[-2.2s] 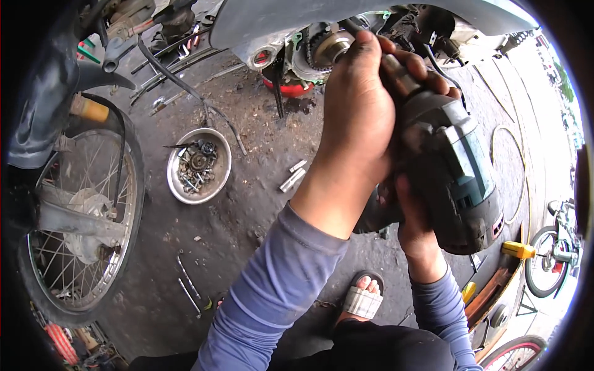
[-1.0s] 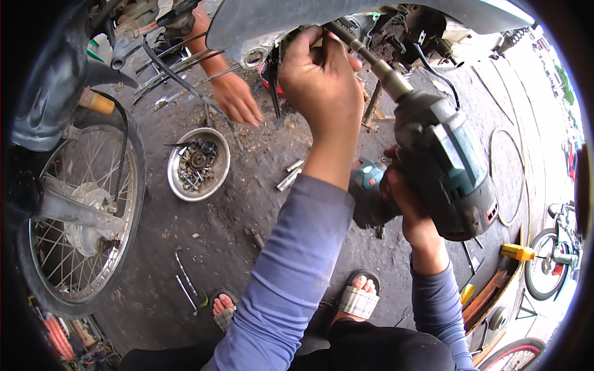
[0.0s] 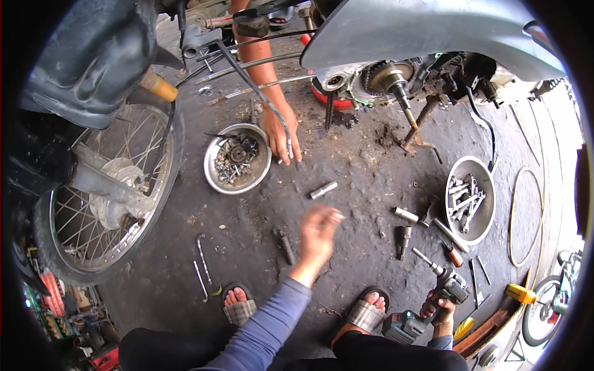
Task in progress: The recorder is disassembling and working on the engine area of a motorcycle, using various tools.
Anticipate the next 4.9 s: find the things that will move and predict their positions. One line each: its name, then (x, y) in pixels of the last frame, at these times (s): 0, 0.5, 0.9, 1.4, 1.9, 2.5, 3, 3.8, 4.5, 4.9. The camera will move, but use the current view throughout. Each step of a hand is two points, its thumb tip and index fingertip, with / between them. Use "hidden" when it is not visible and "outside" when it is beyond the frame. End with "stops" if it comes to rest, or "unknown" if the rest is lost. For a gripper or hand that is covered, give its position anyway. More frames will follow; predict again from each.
cordless impact wrench: (447, 289) (440, 290) (441, 292) (426, 316) stops
small engine bolt: (339, 216) (237, 177) hidden hidden hidden hidden hidden hidden hidden hidden
left hand: (338, 214)/(338, 213) (236, 177)/(238, 172) (215, 176)/(213, 173) (352, 127)/(341, 106) (304, 97)/(337, 79) (368, 110)/(395, 111) (385, 124)/(392, 109) (341, 90)/(376, 55) (182, 348)/(194, 346) outside
right hand: (443, 301)/(432, 296) (435, 299)/(427, 299) (434, 297)/(428, 300) (413, 162)/(424, 150) (387, 83)/(402, 82) (411, 98)/(405, 93) (400, 91)/(404, 100) (403, 114)/(398, 102) (393, 292)/(413, 252) (137, 335)/(140, 317)

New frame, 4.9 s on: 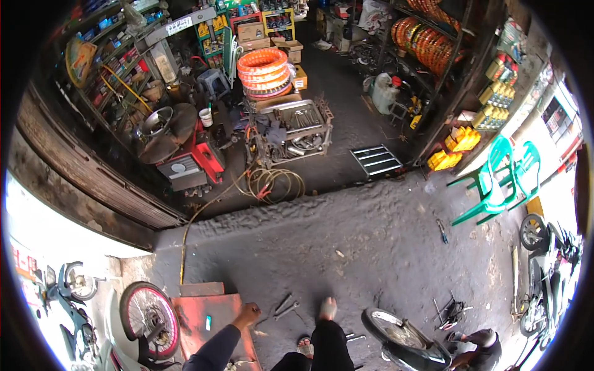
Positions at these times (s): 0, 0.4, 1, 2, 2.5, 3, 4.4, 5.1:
orange-handled circlip pliers: hidden hidden hidden (274, 338) outside outside outside outside
left hand: (263, 311)/(259, 312) (239, 231)/(238, 233) (247, 127)/(246, 125) (285, 337)/(302, 334) (321, 368)/(320, 364) outside outside outside
right hand: outside (359, 333)/(360, 333) (287, 324)/(288, 332) (259, 334)/(265, 338) outside outside outside outside

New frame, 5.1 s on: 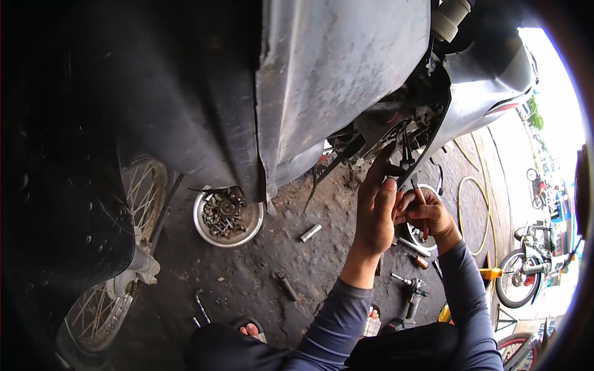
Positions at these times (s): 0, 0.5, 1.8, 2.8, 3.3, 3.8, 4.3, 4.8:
right hand: (415, 216)/(402, 210) (415, 209)/(402, 204) (411, 214)/(398, 208) (415, 216)/(405, 211) stops

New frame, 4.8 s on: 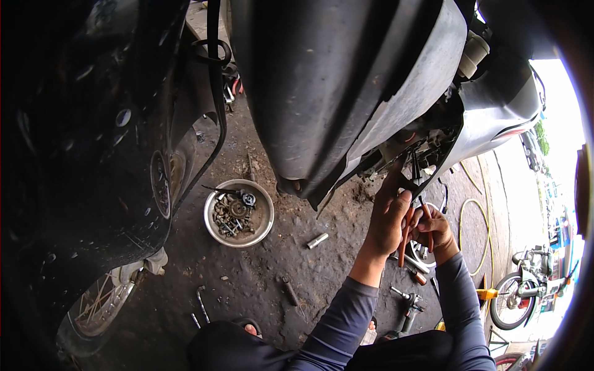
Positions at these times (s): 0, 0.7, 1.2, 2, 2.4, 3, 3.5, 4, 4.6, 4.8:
right hand: (425, 226)/(417, 225) (421, 226)/(413, 223) (420, 228)/(411, 223) (415, 234)/(405, 225) (419, 232)/(409, 225) (421, 232)/(411, 225) (419, 231)/(409, 225) (417, 231)/(407, 224) (432, 225)/(424, 225) (433, 225)/(423, 226)

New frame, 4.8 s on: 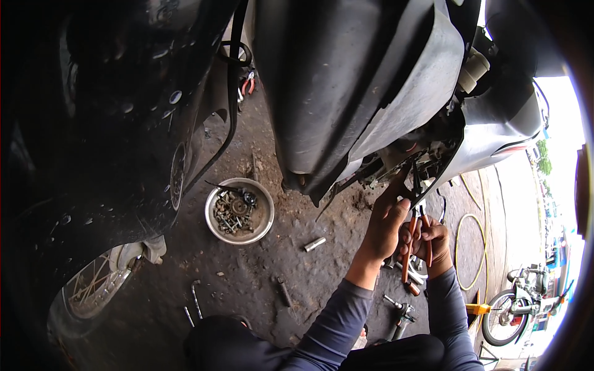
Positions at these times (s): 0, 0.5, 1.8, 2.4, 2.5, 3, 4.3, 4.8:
left hand: (406, 202)/(410, 168) (404, 200)/(409, 168) (405, 202)/(405, 169) (405, 204)/(406, 167) (406, 204)/(406, 166) (404, 201)/(405, 166) (430, 216)/(420, 166) (431, 219)/(419, 168)
right hand: (429, 234)/(419, 235) (428, 232)/(418, 233) (420, 234)/(415, 235) (418, 234)/(414, 236) (417, 233)/(413, 235) (417, 234)/(414, 230) (419, 245)/(411, 229) (419, 246)/(409, 232)

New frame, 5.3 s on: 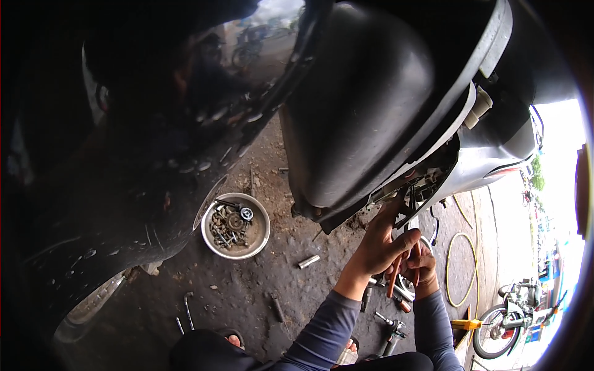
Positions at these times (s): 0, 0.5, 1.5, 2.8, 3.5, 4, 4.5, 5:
orange-handled circlip pliers: (412, 225) (410, 227) (409, 225) (408, 231) (370, 282) (337, 304) (307, 308) (307, 308)
small metal circlip: hidden hidden hidden hidden (368, 250) (372, 275) (410, 334) outside
left hand: (421, 234)/(414, 195) (419, 234)/(413, 194) (419, 234)/(414, 194) (419, 237)/(408, 187) (368, 248)/(370, 245) (372, 272)/(373, 271) (406, 335)/(405, 334) outside/(441, 368)
right hand: (414, 263)/(406, 254) (410, 263)/(402, 251) (413, 260)/(402, 248) (414, 265)/(408, 260) (389, 311)/(383, 303) (376, 329)/(371, 322) (413, 340)/(416, 335) outside

